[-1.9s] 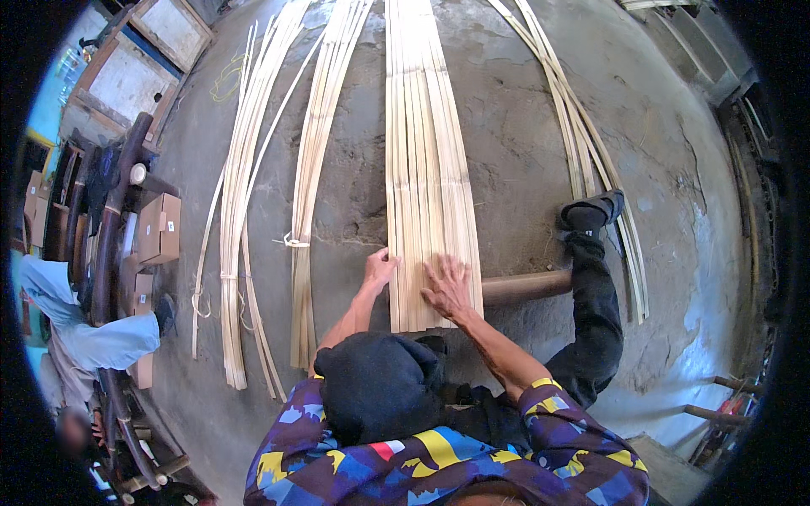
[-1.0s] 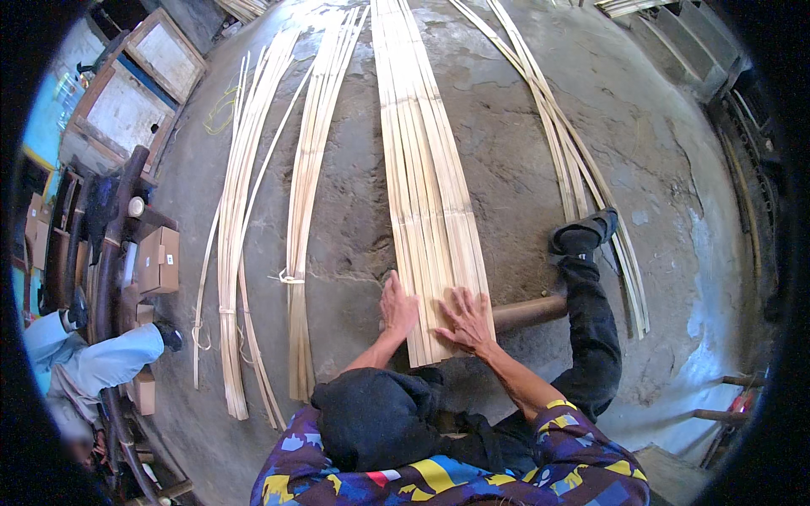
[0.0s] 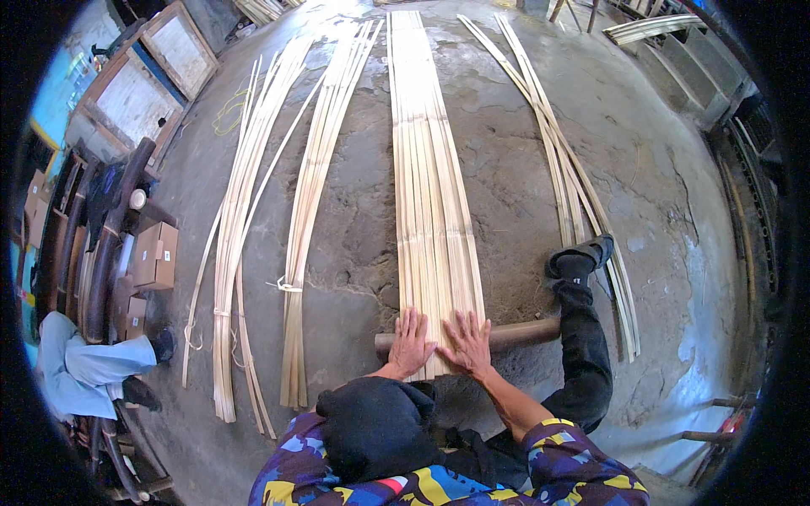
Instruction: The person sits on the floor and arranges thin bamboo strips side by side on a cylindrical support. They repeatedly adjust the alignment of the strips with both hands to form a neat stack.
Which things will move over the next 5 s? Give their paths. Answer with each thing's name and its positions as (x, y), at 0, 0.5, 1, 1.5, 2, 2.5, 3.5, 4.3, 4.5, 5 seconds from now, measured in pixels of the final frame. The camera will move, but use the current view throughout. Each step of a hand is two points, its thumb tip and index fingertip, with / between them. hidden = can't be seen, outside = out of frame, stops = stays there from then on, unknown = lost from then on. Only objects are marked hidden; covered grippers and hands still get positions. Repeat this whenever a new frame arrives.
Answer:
flat row of pale bamboo strips: (432, 196) (433, 197) (435, 196) (436, 191) (436, 193) (441, 208) stops
right hand: (439, 349)/(446, 320) (438, 351)/(446, 323) (437, 346)/(445, 318) (482, 318)/(485, 308) (479, 314)/(485, 303) (468, 344)/(471, 324) (423, 367)/(423, 343) stops

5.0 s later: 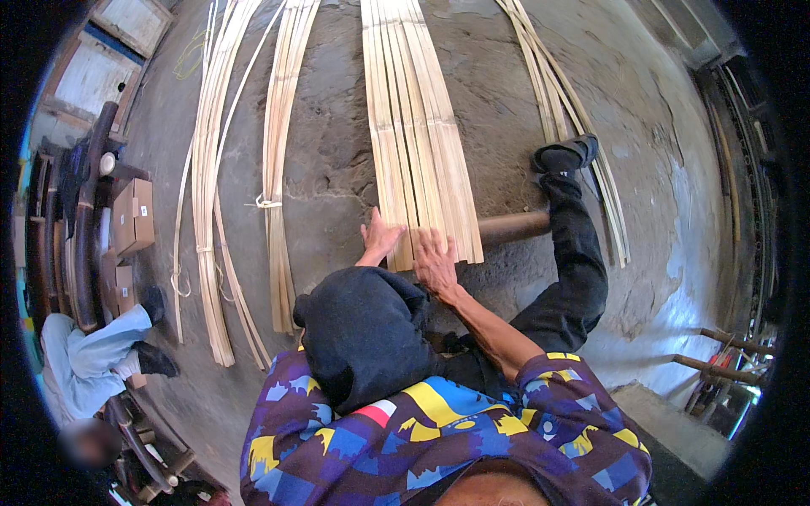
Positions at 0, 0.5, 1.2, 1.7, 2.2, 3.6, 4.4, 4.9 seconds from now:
flat row of pale bamboo strips: (413, 108) (414, 107) (411, 90) (412, 102) (414, 111) (418, 109) (415, 106) (417, 99)
left hand: (404, 227)/(374, 206) (401, 229)/(382, 212) (395, 224)/(389, 212) (390, 225)/(385, 215) (403, 241)/(386, 213) (416, 271)/(414, 236) (434, 267)/(437, 232) (449, 254)/(445, 222)
right hand: (414, 263)/(416, 239) (410, 265)/(411, 242) (400, 237)/(407, 220) (399, 250)/(401, 237) (423, 255)/(420, 241) (431, 264)/(427, 236) (453, 260)/(447, 236) (457, 265)/(454, 237)

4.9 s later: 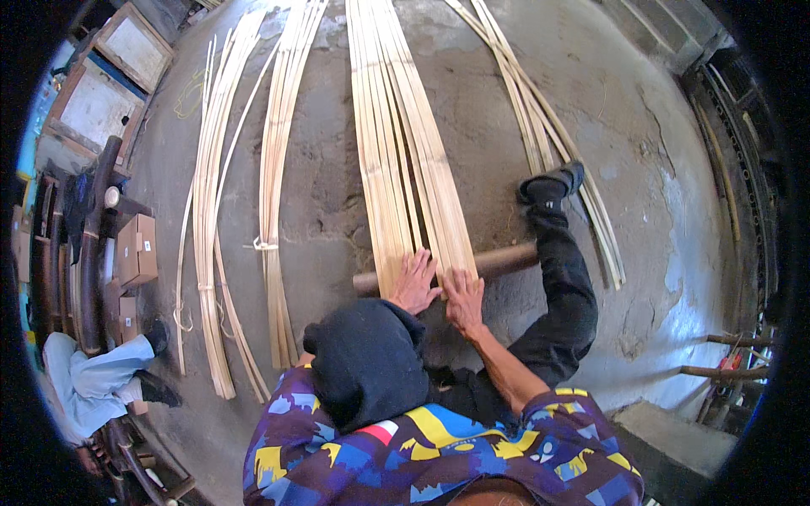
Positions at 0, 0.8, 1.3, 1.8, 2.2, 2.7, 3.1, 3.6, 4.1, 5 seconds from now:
left hand: (439, 292)/(434, 260) (444, 292)/(437, 247) (443, 293)/(438, 249) (412, 274)/(404, 249) (410, 273)/(408, 249) (411, 274)/(407, 249) (440, 288)/(449, 257) (443, 292)/(447, 260) (442, 294)/(450, 262) (444, 259)/(431, 233)
right hand: (449, 302)/(444, 274) (446, 304)/(447, 276) (445, 303)/(447, 275) (415, 296)/(414, 269) (411, 292)/(411, 265) (417, 291)/(416, 265) (443, 296)/(447, 268) (440, 298)/(447, 268) (439, 299)/(448, 269) (444, 307)/(449, 275)

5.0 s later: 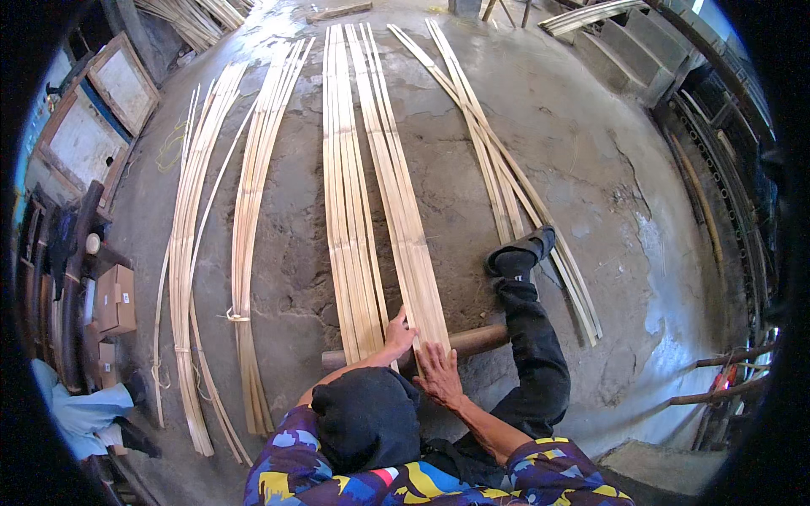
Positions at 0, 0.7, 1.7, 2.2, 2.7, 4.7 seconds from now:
left hand: (414, 331)/(401, 306) (410, 325)/(393, 299) (352, 327)/(343, 305) (358, 323)/(350, 301) (363, 324)/(351, 303) (328, 317)/(322, 304)
right hand: (414, 378)/(418, 349) (417, 375)/(419, 344) (362, 378)/(364, 350) (367, 374)/(367, 346) unknown

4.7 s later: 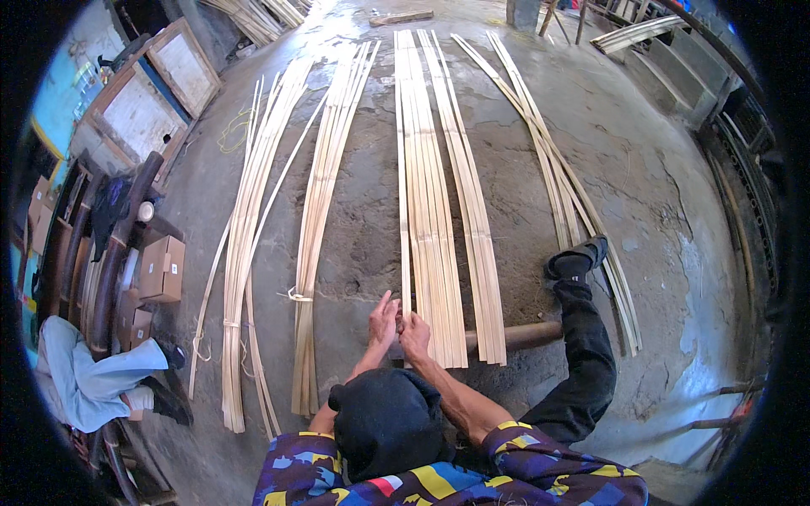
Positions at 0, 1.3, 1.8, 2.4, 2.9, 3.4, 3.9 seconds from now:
single thin bamboo strip: (404, 202) (467, 173) (505, 201) (507, 208) (511, 219) (513, 224) (502, 215)
left hand: (394, 304)/(388, 292) (448, 367)/(445, 336) (442, 372)/(451, 346) (437, 370)/(449, 346) stops
right hand: (404, 316)/(401, 322) (468, 291)/(473, 283) (503, 315)/(508, 300) (497, 323)/(501, 323) (494, 350)/(503, 336) (494, 352)/(496, 341) (496, 353)/(506, 339)

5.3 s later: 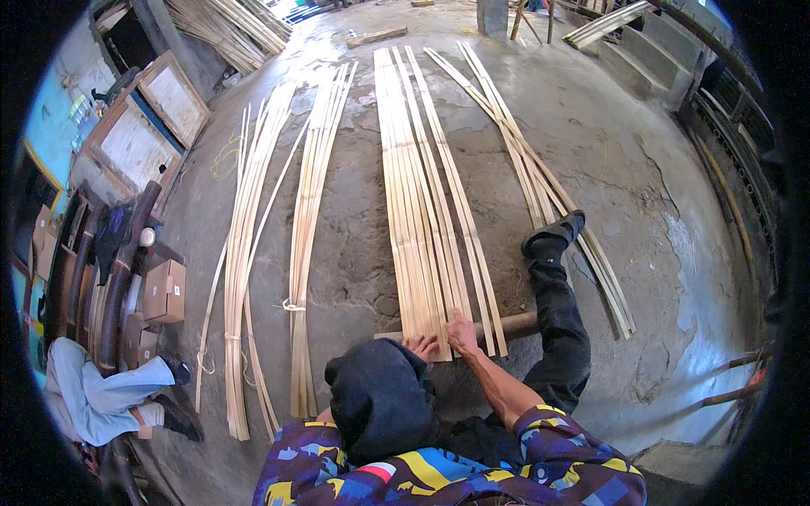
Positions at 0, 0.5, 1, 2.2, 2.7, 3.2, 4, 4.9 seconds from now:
left hand: (429, 366)/(435, 343) (432, 373)/(439, 342) (431, 370)/(439, 340) (453, 359)/(449, 329) (454, 362)/(456, 332) stops
right hand: (447, 327)/(448, 315) (447, 336)/(451, 322) (449, 337)/(453, 329) (459, 338)/(461, 321) (471, 329)/(476, 316) (464, 323)/(473, 312) (455, 328)/(458, 311) (458, 328)/(459, 306)

